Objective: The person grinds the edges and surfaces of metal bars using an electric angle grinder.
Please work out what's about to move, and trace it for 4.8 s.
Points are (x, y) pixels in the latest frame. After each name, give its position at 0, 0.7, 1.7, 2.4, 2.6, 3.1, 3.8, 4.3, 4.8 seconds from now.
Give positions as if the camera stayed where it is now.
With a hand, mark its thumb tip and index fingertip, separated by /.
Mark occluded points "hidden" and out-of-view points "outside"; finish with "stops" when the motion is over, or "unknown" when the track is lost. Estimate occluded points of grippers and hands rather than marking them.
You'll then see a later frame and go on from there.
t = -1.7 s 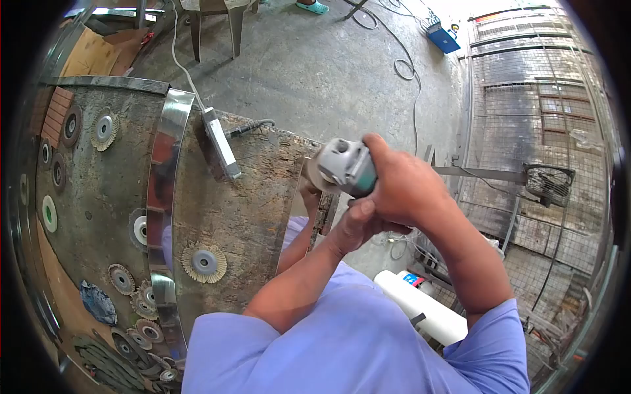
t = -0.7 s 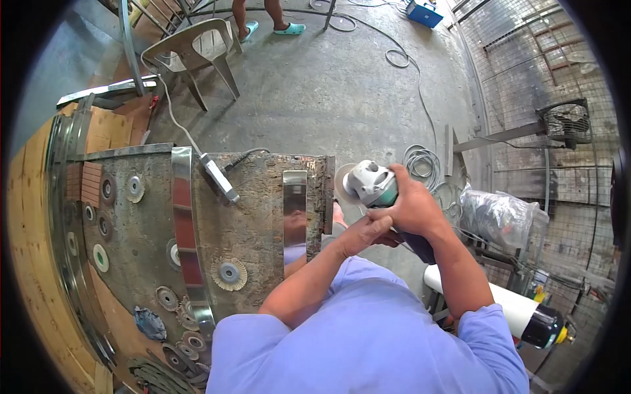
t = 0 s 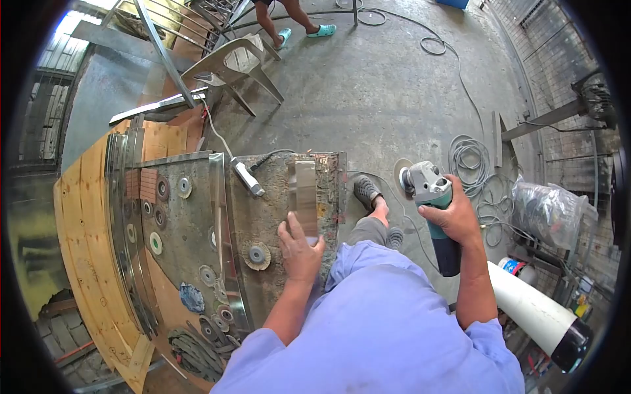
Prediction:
green and silver angle grinder: (437, 205) (354, 170) (322, 162) (310, 160) (318, 160) (335, 163) (406, 162) (360, 153) (353, 169)
brown abrasive flap disc: (403, 177) (322, 169) (299, 169) (288, 169) (295, 169) (311, 168) (364, 152) (323, 159) (317, 175)
left hand: (319, 239)/(291, 215) (356, 187)/(399, 184) (321, 179)/(367, 158) (305, 174)/(351, 150) (314, 175)/(361, 154) (330, 173)/(380, 165) (317, 253)/(291, 236) (326, 243)/(304, 215) (326, 240)/(289, 218)
right hand: (422, 212)/(443, 177) (347, 191)/(355, 140) (324, 178)/(319, 137) (314, 178)/(312, 133) (322, 173)/(316, 133) (340, 174)/(337, 138) (391, 179)/(405, 134) (361, 173)/(356, 130) (355, 189)/(346, 146)

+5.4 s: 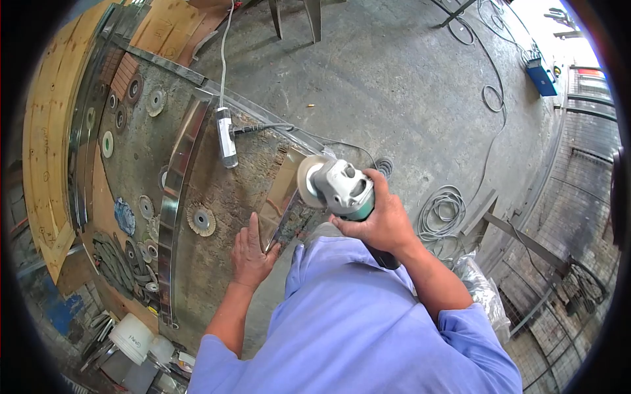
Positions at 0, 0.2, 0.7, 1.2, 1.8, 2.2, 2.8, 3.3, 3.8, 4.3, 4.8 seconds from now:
green and silver angle grinder: (357, 203) (354, 210) (360, 202) (360, 202) (400, 195) (413, 160) (383, 134) (362, 126) (353, 125) stops
shiny curved steel bar: (270, 217) (271, 216) (272, 216) (276, 221) (278, 218) (287, 206) (312, 185) stops
brown abrasive flap disc: (312, 180) (309, 193) (312, 182) (312, 184) (352, 174) (362, 146) (351, 141) (333, 132) (321, 126) stops
left hand: (276, 248)/(250, 212) (276, 248)/(251, 213) (276, 248)/(251, 213) (279, 245)/(255, 215) (279, 244)/(255, 217) (285, 240)/(267, 215) (314, 207)/(294, 184) (313, 216)/(295, 183) (316, 215)/(295, 182) stops
right hand: (339, 222)/(365, 170) (339, 230)/(362, 177) (341, 224)/(364, 172) (342, 225)/(366, 171) (381, 207)/(404, 162) (399, 171)/(407, 134) (387, 143)/(374, 126) (369, 135)/(355, 119) (364, 138)/(347, 113) stops

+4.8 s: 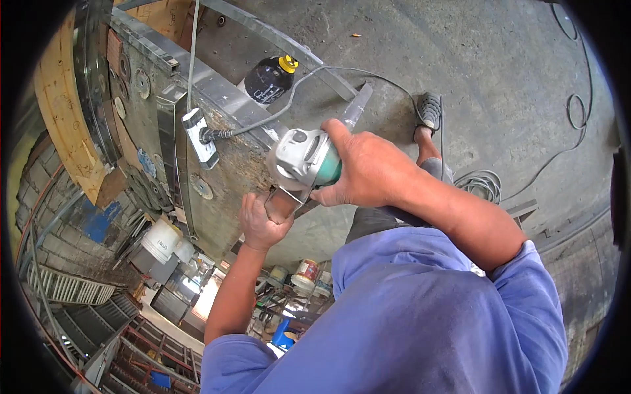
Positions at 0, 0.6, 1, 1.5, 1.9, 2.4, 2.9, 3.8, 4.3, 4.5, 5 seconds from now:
green and silver angle grinder: (326, 164) (378, 166) (359, 163) (343, 162) (339, 159) (329, 168) (368, 162) (344, 170) (340, 176) (351, 162) (372, 174)
shiny curved steel bar: (282, 203) (278, 186) (279, 185) (283, 193) (284, 192) (280, 195) (279, 187) (281, 193) (276, 194) (271, 183) (282, 194)
brown abrasive flap disc: (282, 165) (334, 157) (315, 161) (300, 161) (296, 158) (281, 169) (321, 159) (301, 166) (296, 174) (320, 160) (331, 167)
left hand: (292, 212)/(268, 192) (277, 222)/(262, 186) (294, 207)/(272, 189) (293, 208)/(272, 190) (292, 209)/(272, 187) (293, 209)/(272, 189) (275, 216)/(265, 181) (297, 213)/(276, 189) (297, 211)/(276, 189) (291, 215)/(271, 184) (302, 215)/(284, 194)
right hand: (325, 194)/(334, 135) (367, 191)/(389, 136) (348, 192)/(368, 138) (335, 189)/(353, 140) (329, 190)/(346, 133) (321, 201)/(334, 141) (353, 190)/(375, 138) (332, 202)/(352, 144) (330, 205)/(349, 147) (343, 190)/(364, 141) (358, 198)/(381, 152)

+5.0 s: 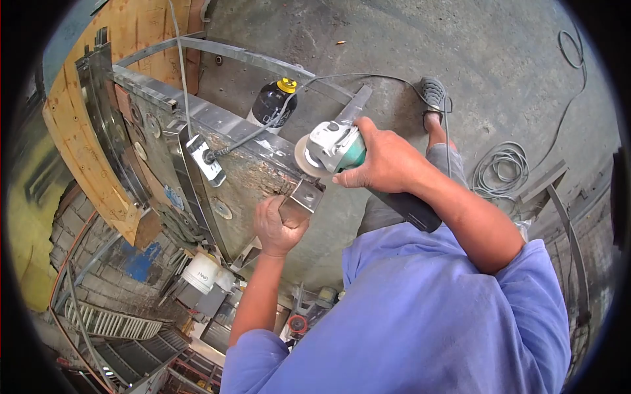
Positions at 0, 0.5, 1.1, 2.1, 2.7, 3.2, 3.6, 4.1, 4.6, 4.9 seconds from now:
green and silver angle grinder: (353, 155) (344, 165) (334, 173) (360, 157) (351, 155) (425, 263) (274, 328) (268, 328) (357, 361) (347, 374)
shiny curved steel bar: (299, 205) (300, 209) (297, 212) (300, 207) (300, 199) (255, 246) (255, 226) stops
brown abrasive flap disc: (311, 157) (304, 167) (289, 175) (319, 161) (322, 161) (330, 181) (185, 310) (193, 324) outside outside
white power strip: (205, 161) (205, 161) (205, 161) (205, 161) (205, 161) (205, 161) (205, 161) (205, 161) (216, 162) (222, 163)
left hand: (307, 215)/(282, 195) (309, 216)/(284, 195) (308, 216)/(284, 194) (310, 217)/(284, 195) (310, 213)/(285, 194) (297, 213)/(272, 203) (282, 318)/(278, 285) (300, 341)/(291, 306) (225, 139)/(224, 128) (221, 146)/(218, 139)
right hand: (342, 180)/(361, 132) (336, 192)/(350, 138) (330, 205)/(342, 151) (348, 181)/(364, 134) (348, 181)/(360, 132) (373, 276)/(438, 173) (245, 362)/(242, 303) (250, 342)/(249, 315) (352, 376)/(362, 351) (340, 385)/(357, 366)

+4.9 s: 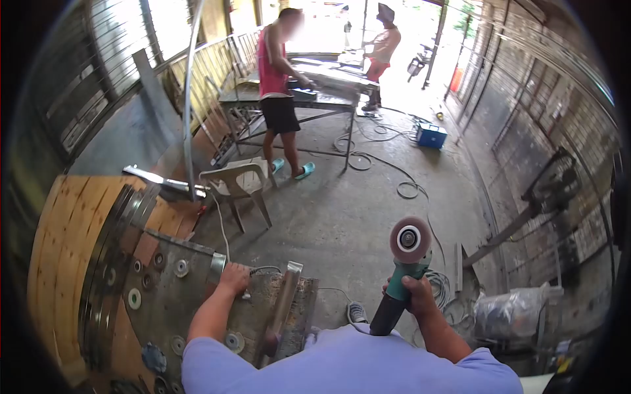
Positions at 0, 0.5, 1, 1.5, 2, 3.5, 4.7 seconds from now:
green and silver angle grinder: (401, 281) (360, 296) (358, 304) (408, 309) (382, 334) outside hidden
brown abrasive flap disc: (410, 238) (365, 252) (347, 264) (400, 272) (396, 290) outside hidden
white power strip: (246, 290) (225, 295) stops
black plug with grey cord: (255, 271) (253, 294) (249, 312) hidden hidden hidden hidden
left hand: (247, 277)/(244, 276) (254, 304)/(247, 299) (253, 318)/(241, 313) (369, 306)/(363, 295) (392, 371)/(361, 356) outside unknown
right hand: (405, 280)/(396, 270) (362, 294)/(354, 281) (356, 309)/(343, 287) (407, 312)/(393, 289) (384, 336)/(369, 337) outside outside

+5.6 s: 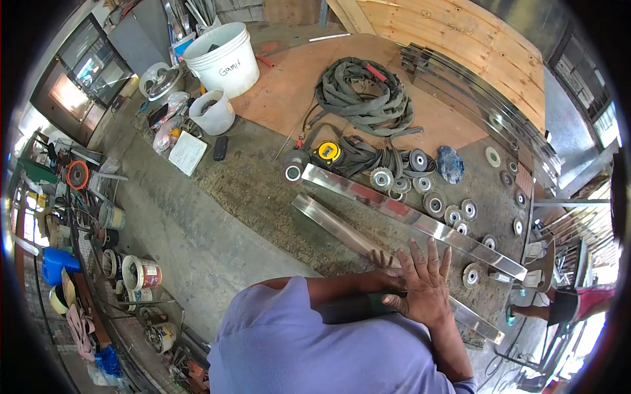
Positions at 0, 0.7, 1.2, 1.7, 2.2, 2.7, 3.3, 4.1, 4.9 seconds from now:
green and silver angle grinder: hidden (373, 297) (381, 295) (385, 302) (386, 303) (383, 299) (381, 294) (377, 291) (393, 274)
brown abrasive flap disc: hidden (423, 280) (412, 276) (423, 290) (433, 295) (442, 301) (436, 284) (456, 281) hidden

